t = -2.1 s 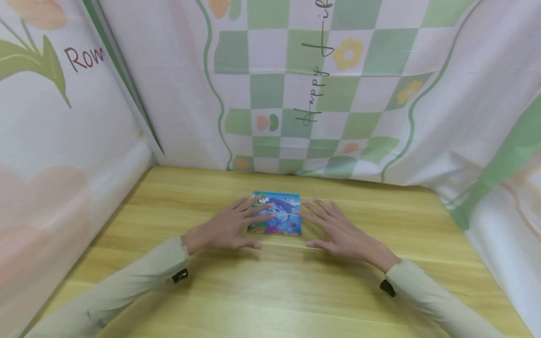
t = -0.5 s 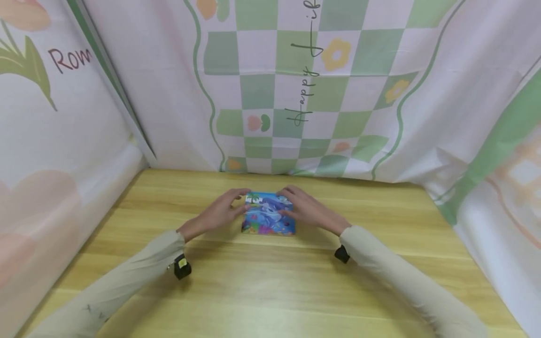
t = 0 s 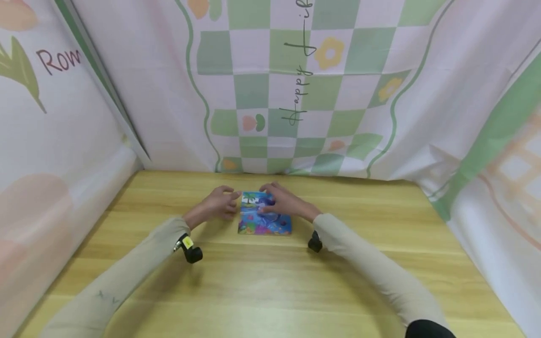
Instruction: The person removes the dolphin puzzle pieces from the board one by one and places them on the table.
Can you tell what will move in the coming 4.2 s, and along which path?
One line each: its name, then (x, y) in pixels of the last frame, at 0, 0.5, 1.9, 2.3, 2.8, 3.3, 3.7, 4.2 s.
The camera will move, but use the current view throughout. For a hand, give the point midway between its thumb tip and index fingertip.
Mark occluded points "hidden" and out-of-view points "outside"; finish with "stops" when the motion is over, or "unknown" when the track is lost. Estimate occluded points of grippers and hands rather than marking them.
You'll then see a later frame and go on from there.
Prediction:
green palm tree puzzle piece: (250, 198) (250, 197) (251, 197) (251, 196) (267, 190) (289, 194) (303, 196) (307, 198)
left hand: (247, 192) (252, 197) (255, 204) stops
right hand: (270, 201) (265, 202) (263, 198) (265, 194) (281, 188) (305, 190) (317, 192) (322, 195)

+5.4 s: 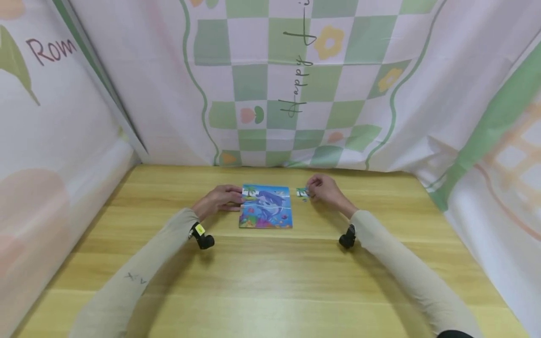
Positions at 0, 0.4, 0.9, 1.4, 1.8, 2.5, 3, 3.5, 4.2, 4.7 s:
blue dolphin head puzzle piece: (266, 192) (266, 192) (266, 192) (266, 192) (265, 192) (266, 191) (265, 191) (268, 188) (295, 185) (317, 188)
right hand: (320, 188) (305, 187) (284, 190) (275, 195) (275, 194) (279, 191) (278, 192) (281, 188) (308, 184) (332, 184)

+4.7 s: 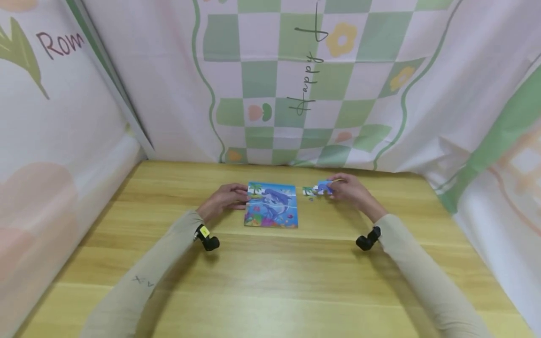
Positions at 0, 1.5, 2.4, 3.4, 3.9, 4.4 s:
right hand: (339, 184) (344, 188) (335, 188) (294, 194) stops

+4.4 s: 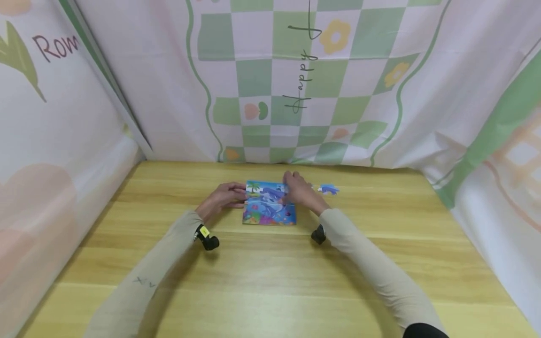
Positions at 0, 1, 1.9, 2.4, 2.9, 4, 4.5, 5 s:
blue sky corner puzzle piece: (285, 190) (290, 188) (334, 187) (350, 188) stops
right hand: (292, 192) (299, 185) (347, 181) (364, 183) (365, 188) (363, 186) (356, 181) (317, 188)

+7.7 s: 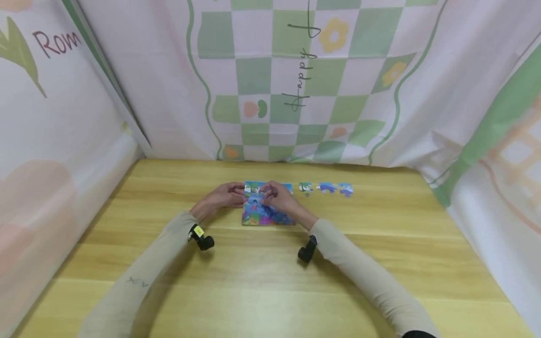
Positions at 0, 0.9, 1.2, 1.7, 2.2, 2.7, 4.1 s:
light blue water puzzle piece: (256, 199) (294, 197) (307, 199) (309, 204) stops
right hand: (272, 197) (310, 194) (323, 196) (326, 201) (326, 202) (327, 201) (278, 201)

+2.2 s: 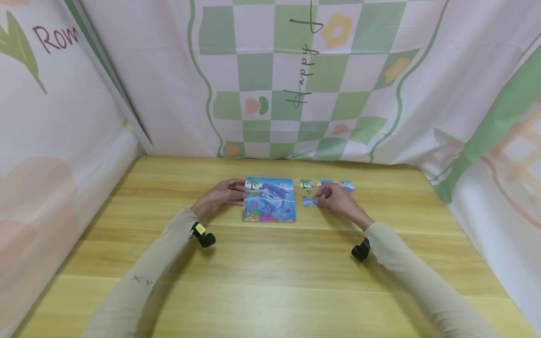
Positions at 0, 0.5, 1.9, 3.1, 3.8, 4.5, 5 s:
blue and white dolphin body puzzle piece: (270, 199) (270, 199) (270, 199) (269, 198) (287, 196) (324, 198) (332, 200)
right hand: (327, 199) (328, 198) (279, 199) (283, 189) (301, 191) (340, 196) (351, 197)

